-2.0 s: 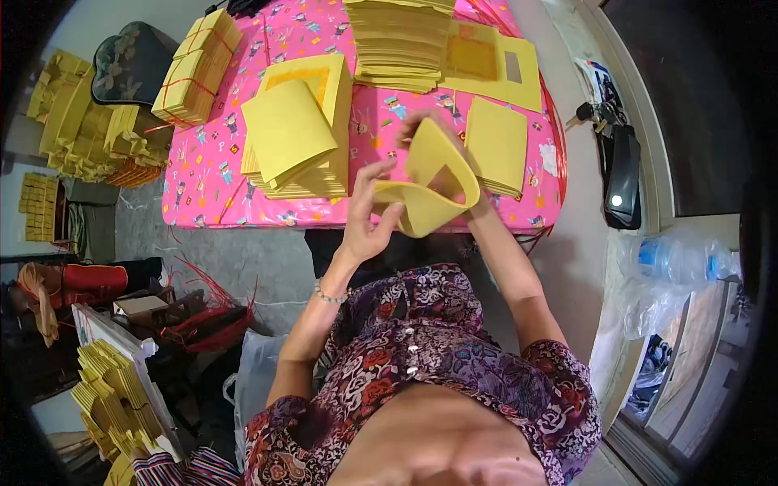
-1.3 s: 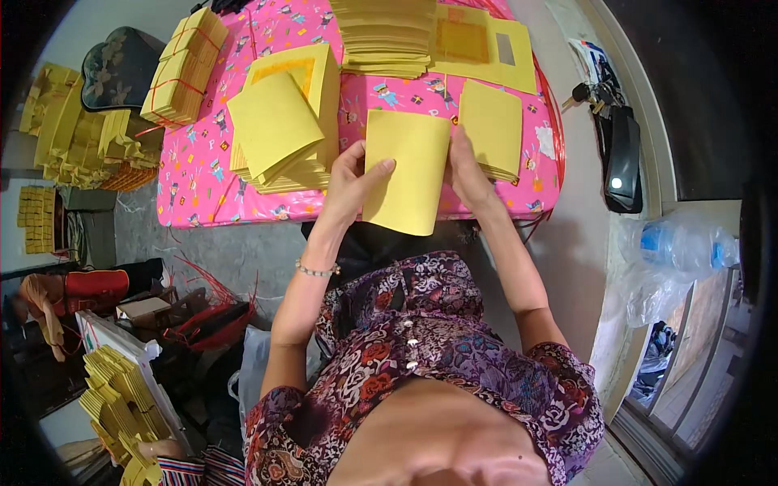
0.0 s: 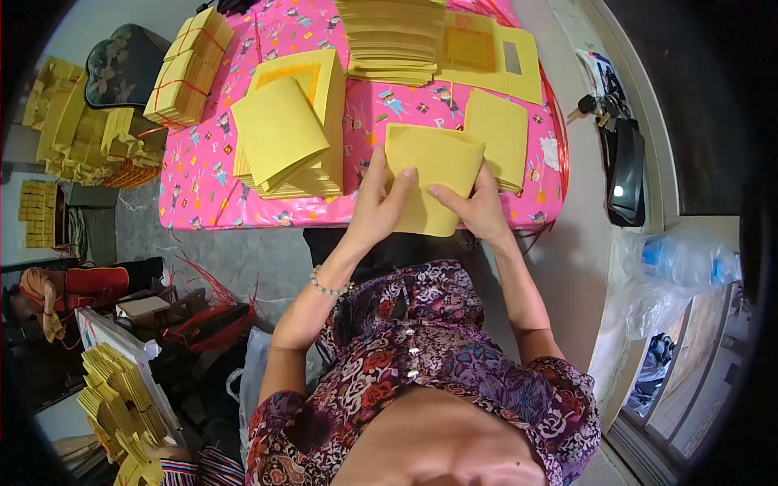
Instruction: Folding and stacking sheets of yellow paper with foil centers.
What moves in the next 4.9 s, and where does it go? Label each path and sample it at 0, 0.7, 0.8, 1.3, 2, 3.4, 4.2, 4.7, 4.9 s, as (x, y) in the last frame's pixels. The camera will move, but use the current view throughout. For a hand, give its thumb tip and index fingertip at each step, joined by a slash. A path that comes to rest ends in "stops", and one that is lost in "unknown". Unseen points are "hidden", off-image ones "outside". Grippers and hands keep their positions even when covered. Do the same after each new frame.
bunch of yellow paper sheets: (430, 175) (434, 181) (437, 185) (439, 191) (464, 170) (504, 132) (493, 139) stops
left hand: (413, 170)/(407, 143) (416, 172)/(412, 146) (418, 174)/(414, 148) (424, 166)/(422, 138) (449, 140)/(447, 133) (494, 107)/(485, 100) (481, 124)/(469, 111) (485, 129)/(469, 111) (472, 119)/(456, 96)
right hand: (433, 188)/(447, 146) (443, 182)/(451, 147) (457, 165)/(456, 147) (476, 164)/(464, 168) (486, 165)/(475, 173) (524, 122)/(518, 118) (510, 133)/(522, 134) (510, 140)/(524, 120) (511, 136)/(522, 117)

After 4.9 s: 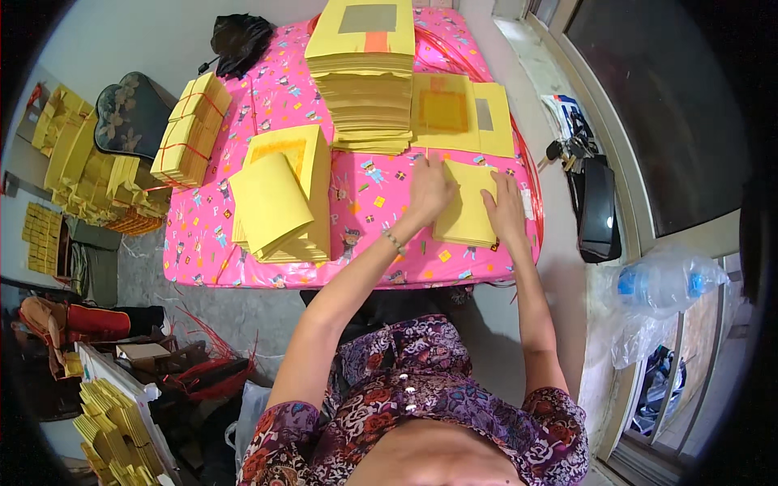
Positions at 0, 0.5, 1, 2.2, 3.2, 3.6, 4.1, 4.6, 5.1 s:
bunch of yellow paper sheets: (467, 200) (435, 221) stops
thick stack of yellow foil-centered paper: (362, 49) (362, 49) (362, 49) (372, 36) (375, 50) (396, 140) (380, 212) (375, 220) (378, 204)
left hand: (449, 181)/(433, 160) (346, 109)/(345, 109) (310, 93)/(336, 107) (298, 50)/(337, 77) (310, 46)/(347, 49) (315, 196)/(340, 174) (324, 270)/(341, 253) (318, 280)/(335, 267) (324, 277)/(339, 261)
right hand: (486, 192)/(496, 172) (444, 136)/(459, 112) (405, 110)/(425, 83) (414, 73)/(416, 76) (434, 38)/(411, 63) (476, 159)/(449, 159) (437, 239)/(425, 231) (414, 293)/(440, 231) (412, 274)/(437, 217)

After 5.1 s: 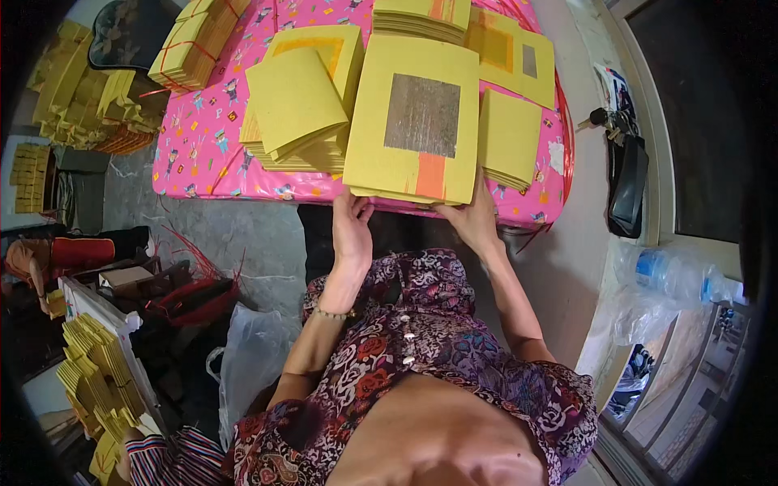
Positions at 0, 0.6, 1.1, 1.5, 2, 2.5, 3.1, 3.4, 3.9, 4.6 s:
thick stack of yellow foil-centered paper: (416, 119) (416, 103) stops
left hand: (338, 193)/(355, 178) (370, 191)/(363, 162) (368, 197)/(362, 170) (379, 185)/(373, 157) (387, 166)/(395, 152) (402, 165)/(408, 150) (403, 164)/(408, 149) (402, 163)/(407, 149) (402, 164)/(407, 149) (400, 150)/(403, 142)
right hand: (435, 203)/(473, 148) (432, 184)/(468, 136) (437, 189)/(474, 139) (457, 184)/(481, 141) (462, 178)/(472, 150) (465, 166)/(467, 158) (461, 162)/(464, 159) (461, 161)/(464, 157) (461, 163)/(464, 158) (474, 164)/(489, 143)

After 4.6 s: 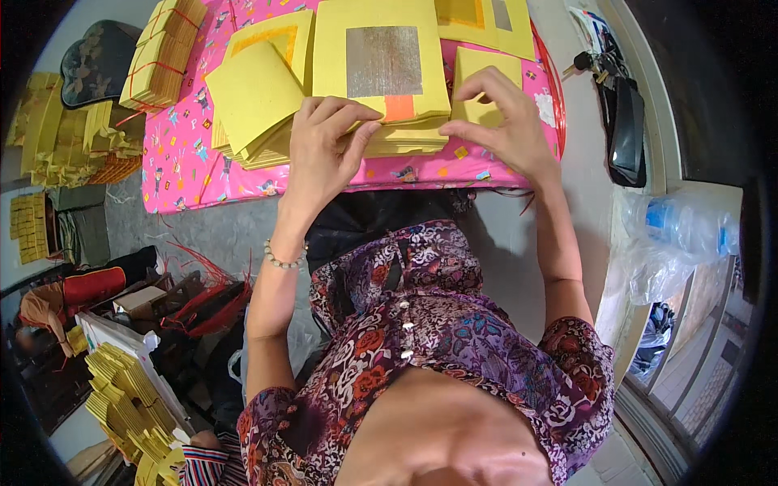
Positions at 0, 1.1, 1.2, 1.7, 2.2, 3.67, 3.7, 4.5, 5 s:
bunch of yellow paper sheets: (381, 62) (382, 61) (383, 60) (377, 48) (360, 55) (401, 42) (400, 45) (407, 41) (413, 54)
left hand: (370, 124)/(372, 115) (384, 133)/(373, 116) (389, 136)/(376, 115) (358, 107)/(375, 79) (298, 94)/(276, 73) (385, 52)/(350, 27) (385, 53)/(347, 27) (390, 49)/(379, 30) (387, 63)/(378, 48)
right hand: (452, 126)/(466, 101) (449, 127)/(462, 123) (447, 123)/(462, 119) (439, 81)/(443, 63) (472, 4)/outside (429, 71)/(435, 10) (420, 76)/(433, 11) (411, 68)/(428, 25) (413, 81)/(421, 46)

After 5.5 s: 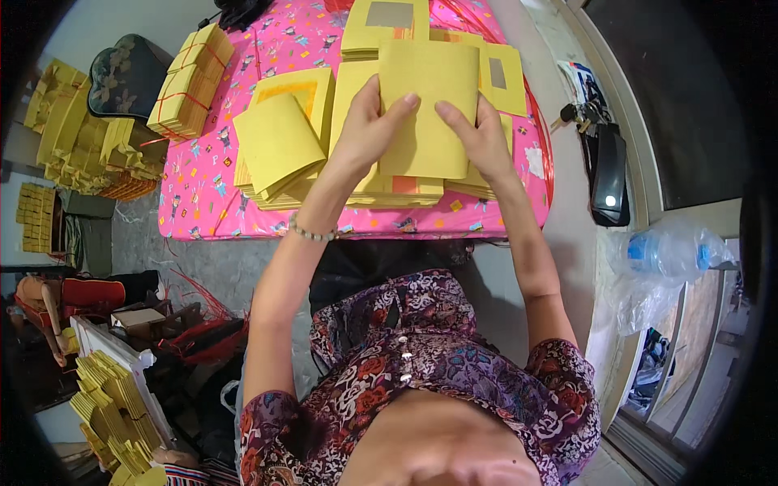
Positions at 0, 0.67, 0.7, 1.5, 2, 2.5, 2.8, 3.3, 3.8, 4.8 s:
bunch of yellow paper sheets: (427, 108) (460, 121) (460, 122) (479, 130) (505, 162) (508, 125) (507, 123) (486, 144) (482, 152) (477, 152)
left hand: (416, 96)/(412, 82) (452, 102)/(447, 103) (452, 102)/(447, 104) (467, 119)/(459, 110) (488, 142)/(485, 124) (487, 103)/(481, 100) (485, 102)/(477, 97) (465, 130)/(452, 126) (457, 139)/(450, 134) (462, 147)/(455, 138)
right hand: (440, 106)/(436, 88) (474, 108)/(463, 101) (474, 109)/(463, 101) (498, 115)/(483, 112) (539, 131)/(524, 120) (517, 137)/(504, 139) (516, 145)/(503, 148) (493, 169)/(500, 181) (489, 173)/(497, 183) (477, 159)/(500, 128)

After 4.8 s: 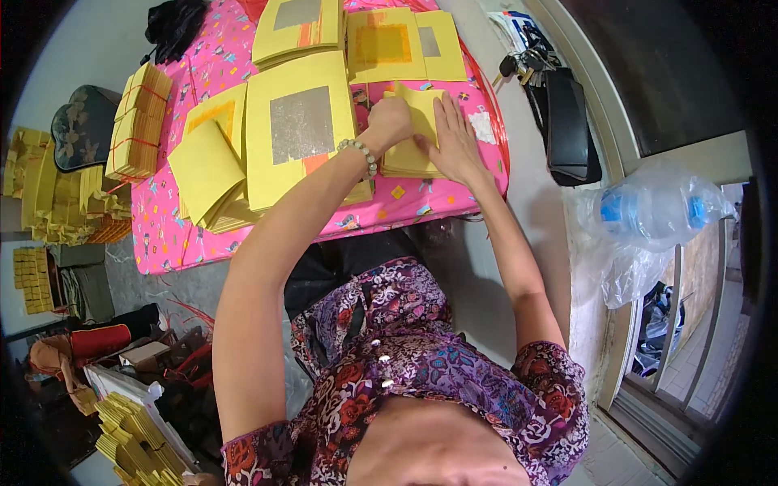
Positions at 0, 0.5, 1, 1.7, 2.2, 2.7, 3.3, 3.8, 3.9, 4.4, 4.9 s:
bunch of yellow paper sheets: (413, 131) (411, 138) (368, 128) stops
bunch of yellow paper sheets: hidden hidden (297, 129) (297, 128) (298, 127) (300, 128) (293, 112) (281, 128) (279, 120) (293, 98) (319, 97)
left hand: (404, 127)/(397, 119) (421, 116)/(404, 88) (317, 186)/(313, 155) (311, 200)/(303, 173) (315, 196)/(302, 173) unknown
right hand: (421, 138)/(441, 99) (420, 139)/(442, 102) (391, 150)/(393, 109) (362, 177)/(365, 170) (364, 170)/(366, 166) (364, 170)/(366, 166) (342, 137)/(340, 98) (322, 131)/(362, 47) (323, 138)/(359, 53) (305, 167)/(336, 53) (329, 121)/(336, 76)

